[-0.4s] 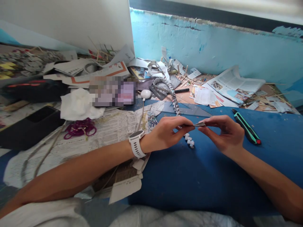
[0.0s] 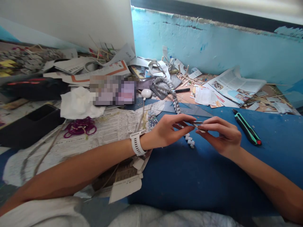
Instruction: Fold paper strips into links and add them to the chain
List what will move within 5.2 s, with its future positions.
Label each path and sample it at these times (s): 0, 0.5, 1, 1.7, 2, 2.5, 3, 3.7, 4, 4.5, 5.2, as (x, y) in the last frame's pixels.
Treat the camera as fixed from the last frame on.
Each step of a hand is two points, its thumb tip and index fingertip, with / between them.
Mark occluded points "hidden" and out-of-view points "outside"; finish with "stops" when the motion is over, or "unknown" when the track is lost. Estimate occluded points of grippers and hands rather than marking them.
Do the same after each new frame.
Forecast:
folded newspaper strip link: (196, 124) (193, 122) (192, 121) (192, 119) (191, 122) (190, 119) (191, 120) (190, 124) (193, 123) (195, 123) (196, 127)
left hand: (194, 130)/(196, 122) (195, 126)/(194, 121) (195, 127)/(192, 121) (196, 127)/(194, 122) (197, 131)/(195, 122) (197, 127)/(194, 120) (197, 130)/(193, 117) (193, 121)/(187, 110) (196, 126)/(191, 118) (196, 127)/(192, 121) (196, 133)/(191, 133)
right hand: (200, 132)/(198, 129) (198, 136)/(192, 133) (196, 138)/(191, 135) (198, 129)/(199, 126) (198, 131)/(199, 127) (198, 131)/(197, 131) (198, 133)/(199, 127) (197, 141)/(188, 132) (196, 136)/(192, 135) (198, 130)/(199, 127) (199, 130)/(197, 126)

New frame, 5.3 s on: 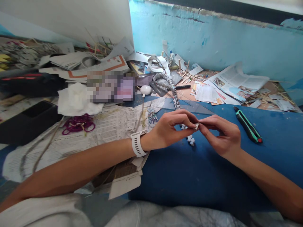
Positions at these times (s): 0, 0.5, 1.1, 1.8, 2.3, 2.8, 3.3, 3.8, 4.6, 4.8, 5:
folded newspaper strip link: (196, 125) (198, 124) (198, 124) (199, 126) (198, 126) (206, 122) (205, 117) (198, 123) (200, 124) (200, 122) (197, 126)
zigzag paper chain: (175, 94) (175, 94) (175, 94) (175, 94) (175, 94) (175, 95) (180, 100) (185, 109) (195, 107) stops
left hand: (197, 133)/(194, 132) (198, 132)/(201, 124) (198, 127)/(195, 123) (196, 130)/(199, 127) (197, 128)/(197, 127) (190, 148)/(195, 131) (186, 138)/(198, 141) (189, 162)/(191, 171) (194, 127)/(197, 121) (193, 128)/(198, 124) (191, 132)/(196, 129)
right hand: (200, 127)/(198, 123) (201, 129)/(199, 127) (198, 132)/(198, 122) (200, 132)/(198, 128) (200, 131)/(198, 129) (206, 124)/(211, 127) (204, 122)/(208, 120) (202, 132)/(193, 130) (199, 129)/(195, 124) (199, 127)/(196, 125) (198, 129)/(195, 128)

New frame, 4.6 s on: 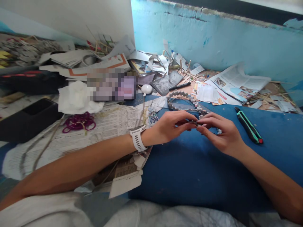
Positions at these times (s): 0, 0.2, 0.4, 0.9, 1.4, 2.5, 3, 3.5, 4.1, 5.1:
folded newspaper strip link: (201, 124) (201, 122) (198, 126) (202, 114) (200, 118) (202, 115) (201, 117) (203, 120) (199, 123) (203, 126)
left hand: (195, 127)/(198, 121) (194, 128)/(200, 124) (192, 132)/(196, 129) (192, 127)/(194, 123) (194, 131)/(195, 123) (191, 119)/(192, 116) (196, 124)/(199, 118) (194, 124)/(198, 120) (195, 126)/(197, 123) (199, 126)/(199, 126)
right hand: (200, 128)/(196, 124) (200, 127)/(197, 124) (199, 129)/(196, 128) (204, 122)/(201, 119) (202, 124)/(205, 118) (204, 125)/(200, 118) (204, 125)/(203, 117) (204, 127)/(204, 119) (205, 130)/(201, 127) (202, 131)/(204, 128)

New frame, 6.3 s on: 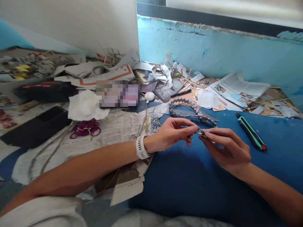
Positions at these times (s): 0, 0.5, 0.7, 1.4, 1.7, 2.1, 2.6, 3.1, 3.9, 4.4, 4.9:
folded newspaper strip link: (202, 132) (202, 133) (202, 133) (200, 137) (200, 137) (200, 138) (196, 127) (196, 124) (198, 126) (200, 129) (200, 130)
left hand: (198, 130)/(198, 130) (199, 133)/(199, 134) (199, 133)/(200, 135) (199, 135)/(198, 137) (200, 136)/(198, 137) (200, 135)/(197, 138) (197, 129)/(197, 121) (198, 128)/(198, 124) (198, 130)/(199, 122) (199, 131)/(200, 124) (198, 130)/(187, 129)
right hand: (205, 139)/(205, 135) (204, 140)/(205, 135) (204, 140)/(205, 136) (204, 143)/(201, 138) (203, 143)/(201, 139) (203, 143)/(202, 138) (206, 127)/(208, 120) (206, 125)/(206, 120) (202, 134)/(203, 126) (204, 137)/(205, 129) (204, 140)/(207, 132)

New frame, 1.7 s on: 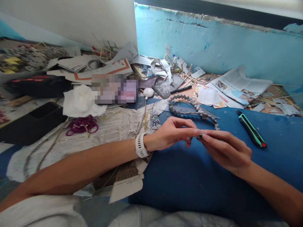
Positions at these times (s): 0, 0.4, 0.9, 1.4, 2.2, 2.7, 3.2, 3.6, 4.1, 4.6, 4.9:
folded newspaper strip link: (201, 135) (201, 136) (196, 124) (196, 122) (199, 124) (200, 127) (200, 128) (200, 130) (203, 132) (202, 131) (202, 129)
left hand: (201, 134)/(198, 135) (201, 133)/(198, 136) (197, 126)/(197, 118) (199, 125)/(199, 122) (199, 127)/(199, 119) (199, 129)/(201, 121) (199, 128)/(187, 126) (197, 134)/(203, 129) (200, 136)/(195, 130) (198, 136)/(201, 129) (200, 133)/(199, 126)
right hand: (204, 141)/(202, 137) (204, 141)/(202, 136) (206, 125)/(208, 117) (207, 123)/(207, 118) (202, 132)/(203, 123) (204, 135)/(206, 127) (204, 138)/(208, 130) (204, 140)/(205, 133) (208, 141)/(211, 133) (206, 141)/(206, 134) (206, 139)/(209, 130)

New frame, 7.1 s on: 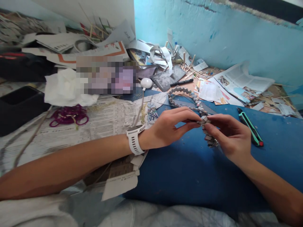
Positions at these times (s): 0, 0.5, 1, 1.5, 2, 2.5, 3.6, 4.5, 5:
folded newspaper strip link: (203, 120) (204, 125) (203, 125) (203, 128) (202, 127) (200, 126) (197, 127) hidden hidden
flat newspaper piece: (208, 91) (208, 91) (208, 91) (208, 91) (208, 91) (208, 91) (208, 91) (215, 92) (224, 96)
left hand: (199, 129)/(205, 123) (191, 134)/(202, 131) (194, 132)/(207, 125) (192, 134)/(207, 129) (192, 134)/(204, 131) (189, 132)/(201, 131) (201, 128)/(199, 124) (189, 124)/(188, 112) (188, 116)/(190, 109)
right hand: (206, 127)/(209, 118) (206, 132)/(213, 130) (204, 137)/(209, 131) (205, 138)/(209, 131) (204, 138)/(207, 132) (201, 138)/(204, 129) (197, 132)/(199, 132) (211, 106)/(208, 102) (229, 98)/(233, 91)

